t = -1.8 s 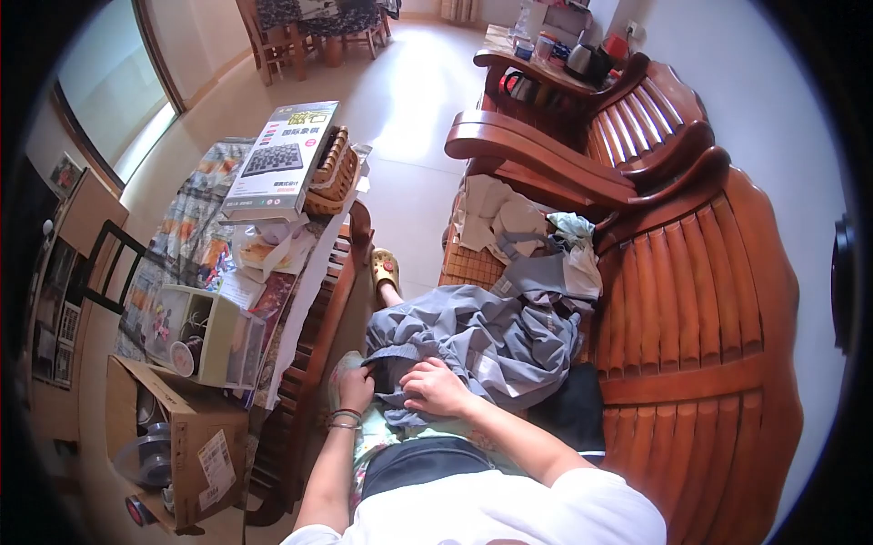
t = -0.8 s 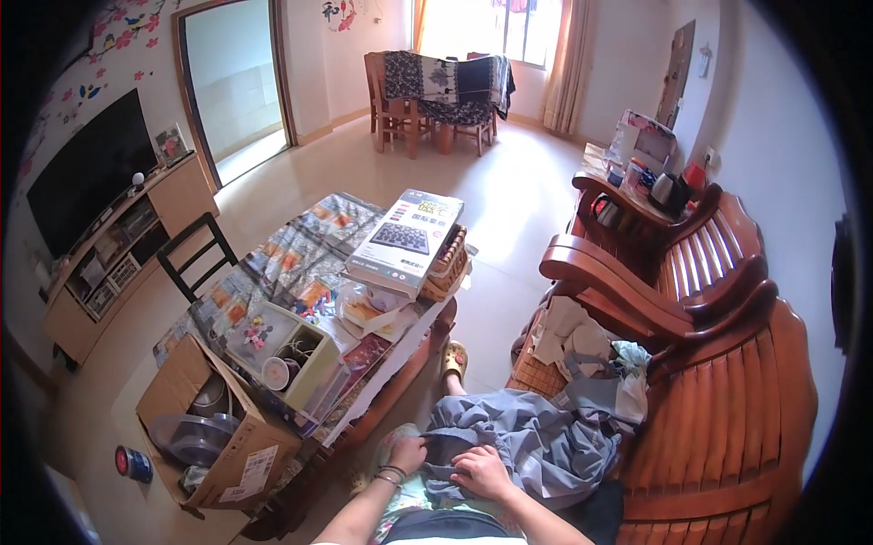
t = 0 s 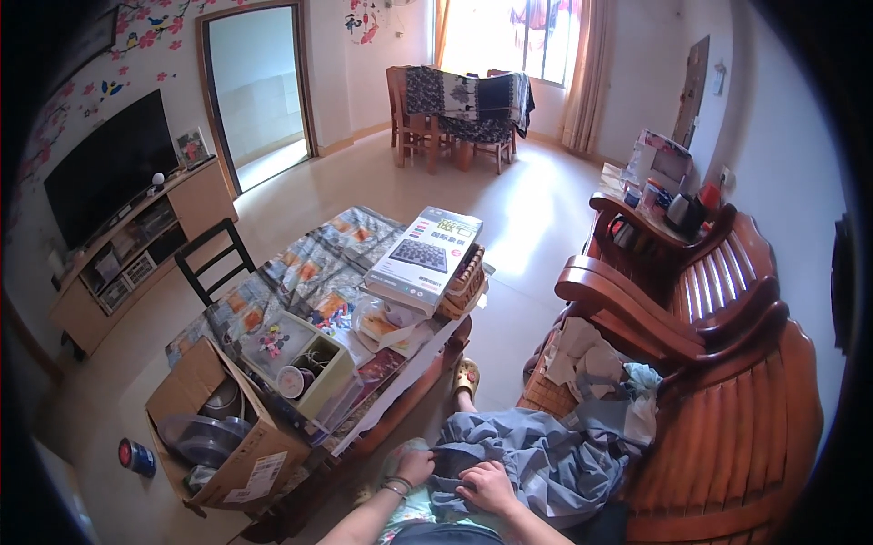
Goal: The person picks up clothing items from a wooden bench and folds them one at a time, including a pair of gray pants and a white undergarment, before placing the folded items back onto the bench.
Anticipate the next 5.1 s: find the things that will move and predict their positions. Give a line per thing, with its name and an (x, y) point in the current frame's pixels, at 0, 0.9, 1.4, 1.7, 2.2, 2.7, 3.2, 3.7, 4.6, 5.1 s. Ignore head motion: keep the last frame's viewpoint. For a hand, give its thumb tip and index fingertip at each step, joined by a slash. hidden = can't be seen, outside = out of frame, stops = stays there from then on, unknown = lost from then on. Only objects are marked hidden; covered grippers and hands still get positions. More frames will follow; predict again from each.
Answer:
gray pants: (525, 461) (528, 462) (530, 460) (527, 462) (524, 461) (526, 460) (605, 211) (543, 249) (572, 245) (583, 237)
left hand: (433, 461)/(435, 456) (434, 460)/(438, 456) (435, 458)/(436, 457) (448, 459)/(443, 448) (438, 458)/(438, 455) (473, 427)/(467, 412) (479, 5)/outside (504, 63)/(466, 71) (575, 87)/(554, 53) (542, 287)/(520, 250)
right hand: (459, 489)/(466, 482) (460, 489)/(466, 481) (462, 500)/(466, 495) (479, 512)/(485, 508) (476, 506)/(483, 501) (523, 512)/(529, 505) (755, 42)/(749, 46) (673, 134)/(673, 147) (580, 76)/(583, 32) (590, 38)/(602, 31)

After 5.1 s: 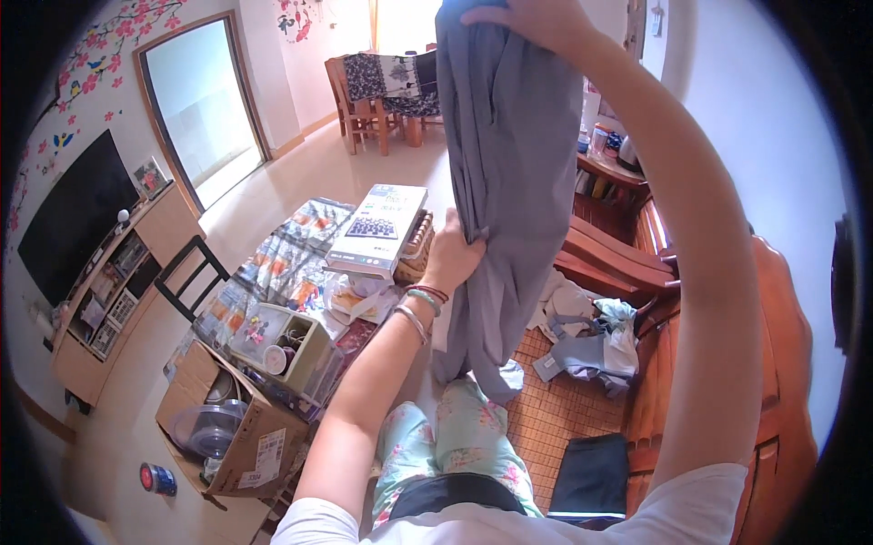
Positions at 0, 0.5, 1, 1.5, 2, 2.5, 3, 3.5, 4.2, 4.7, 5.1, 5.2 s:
gray pants: (502, 184) (566, 144) (495, 465) (464, 424) (482, 316) (528, 305) (474, 451) (474, 432) (483, 432) (469, 433) (476, 429) (476, 419)
left hand: (480, 236)/(454, 208) (464, 201)/(461, 195) (434, 476)/(450, 478) (445, 494)/(443, 491) (428, 291)/(432, 291) (452, 295)/(453, 279) (412, 496)/(413, 492) (431, 441)/(434, 397) (427, 433)/(431, 402) (430, 439)/(447, 422) (440, 438)/(449, 417) (436, 431)/(441, 413)
right hand: (472, 9)/outside outside (645, 489)/(653, 463) (527, 421)/(504, 442) (559, 273)/(562, 268) (628, 335)/(634, 304) (553, 473)/(536, 472) (479, 452)/(459, 466) (539, 447)/(555, 414) (515, 444)/(496, 424) (513, 434)/(502, 420) (515, 425)/(504, 421)

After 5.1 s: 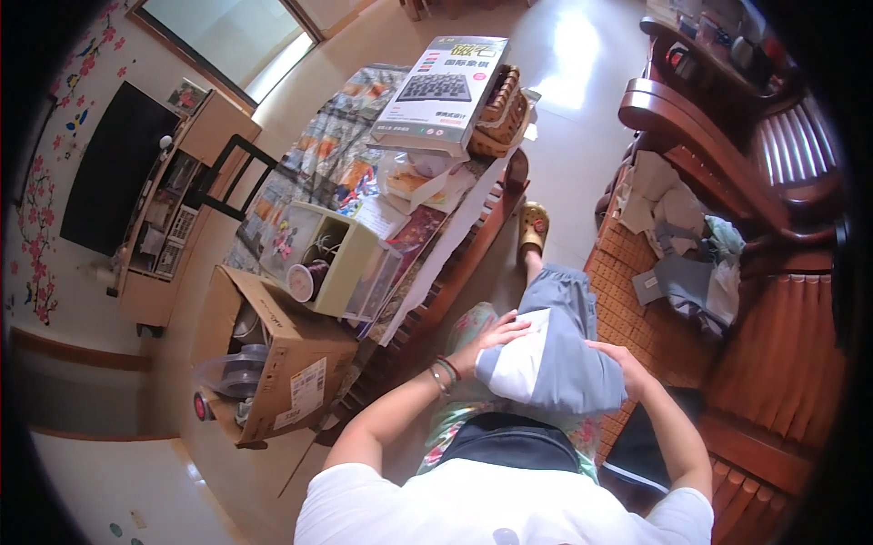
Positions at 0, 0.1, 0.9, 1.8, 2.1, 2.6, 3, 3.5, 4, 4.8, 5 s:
gray pants: (557, 352) (559, 342) (562, 329) (580, 342) (580, 347) (580, 346) (579, 349) (721, 380) (738, 449) (687, 507) (732, 439)
left hand: (514, 357)/(529, 332) (510, 347)/(520, 325) (515, 322)/(519, 327) (521, 348)/(528, 332) (558, 372)/(574, 340) (553, 364)/(553, 325) (513, 338)/(514, 333) (512, 334)/(517, 327) (512, 331)/(516, 328) (509, 320)/(512, 319) (505, 325)/(510, 325)
right hand: (597, 367)/(588, 346) (601, 359)/(590, 349) (587, 349)/(583, 343) (599, 381)/(597, 361) (591, 385)/(592, 362) (592, 383)/(590, 364) (595, 386)/(591, 366) (712, 424)/(708, 407) (731, 477)/(735, 459) (685, 516)/(693, 503) (719, 478)/(721, 464)

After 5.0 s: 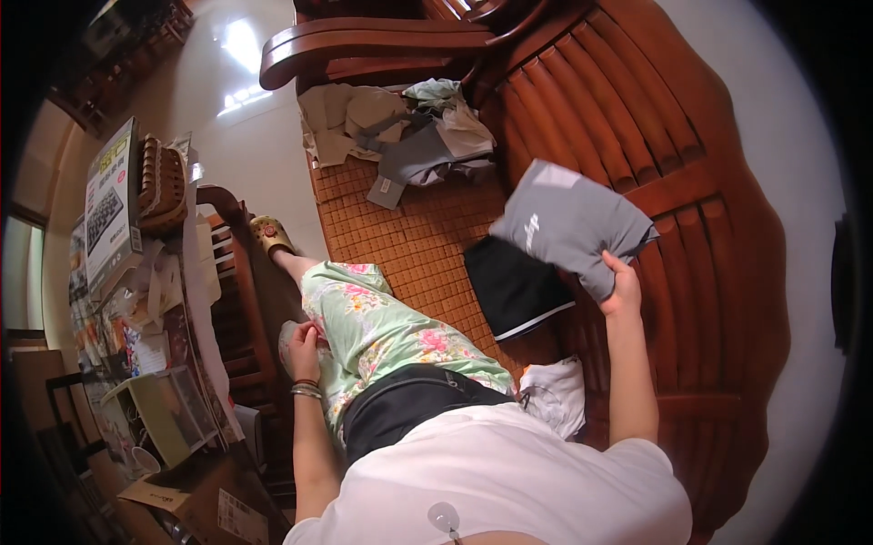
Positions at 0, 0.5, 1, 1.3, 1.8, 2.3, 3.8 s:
gray pants: (573, 225) (563, 280) (577, 383) (593, 336) (503, 210) (505, 245) (498, 217)
left hand: (312, 328)/(316, 324) (312, 325)/(316, 321) (313, 326)/(317, 322) (308, 327)/(313, 321) (295, 333)/(297, 326) (293, 333)/(297, 326) (303, 326)/(307, 319)
right hand: (603, 254)/(594, 243) (591, 287)/(584, 276) (596, 411)/(593, 401) (621, 345)/(615, 324) (518, 233)/(517, 229) (516, 277)/(523, 272) (332, 325)/(311, 292)

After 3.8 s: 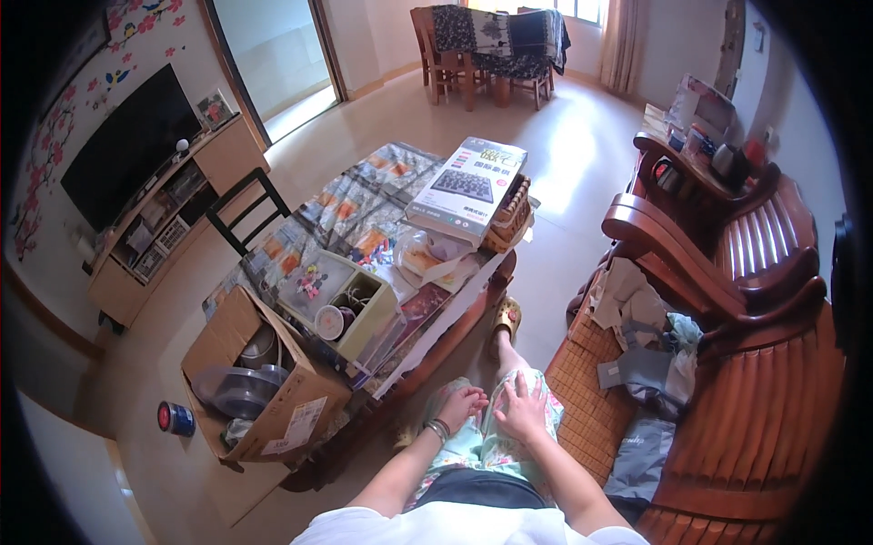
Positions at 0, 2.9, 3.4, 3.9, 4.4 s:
left hand: (477, 394)/(483, 393) outside/(227, 523) (554, 434)/(566, 429) (546, 421)/(548, 417) (546, 420)/(549, 416)
right hand: (498, 415)/(510, 384) (494, 403)/(503, 384) (543, 388)/(554, 373) (632, 306)/(642, 298) (633, 318)/(637, 319)

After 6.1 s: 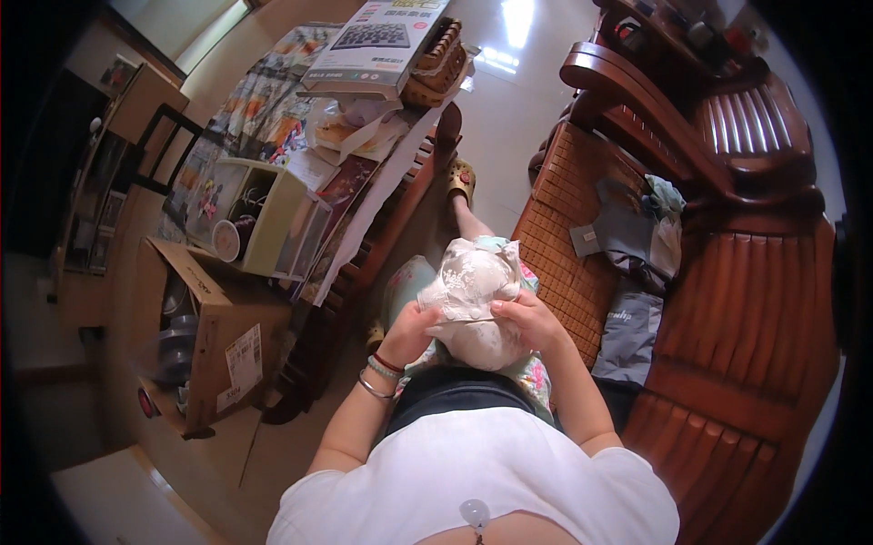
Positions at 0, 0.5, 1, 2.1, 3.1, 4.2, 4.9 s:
white lace undergarment: (477, 302) (470, 299) (470, 305) (476, 302) (475, 315) (474, 323) (461, 317)
left hand: (442, 313)/(461, 296) (442, 294)/(459, 286) (454, 321)/(461, 306) (465, 341)/(473, 309) (422, 315)/(462, 297) (451, 337)/(466, 297) (434, 323)/(457, 284)
right hand: (494, 302)/(480, 294) (502, 288)/(487, 283) (491, 322)/(485, 302) (492, 296)/(479, 283) (513, 309)/(496, 270) (510, 320)/(499, 279) (523, 317)/(491, 288)

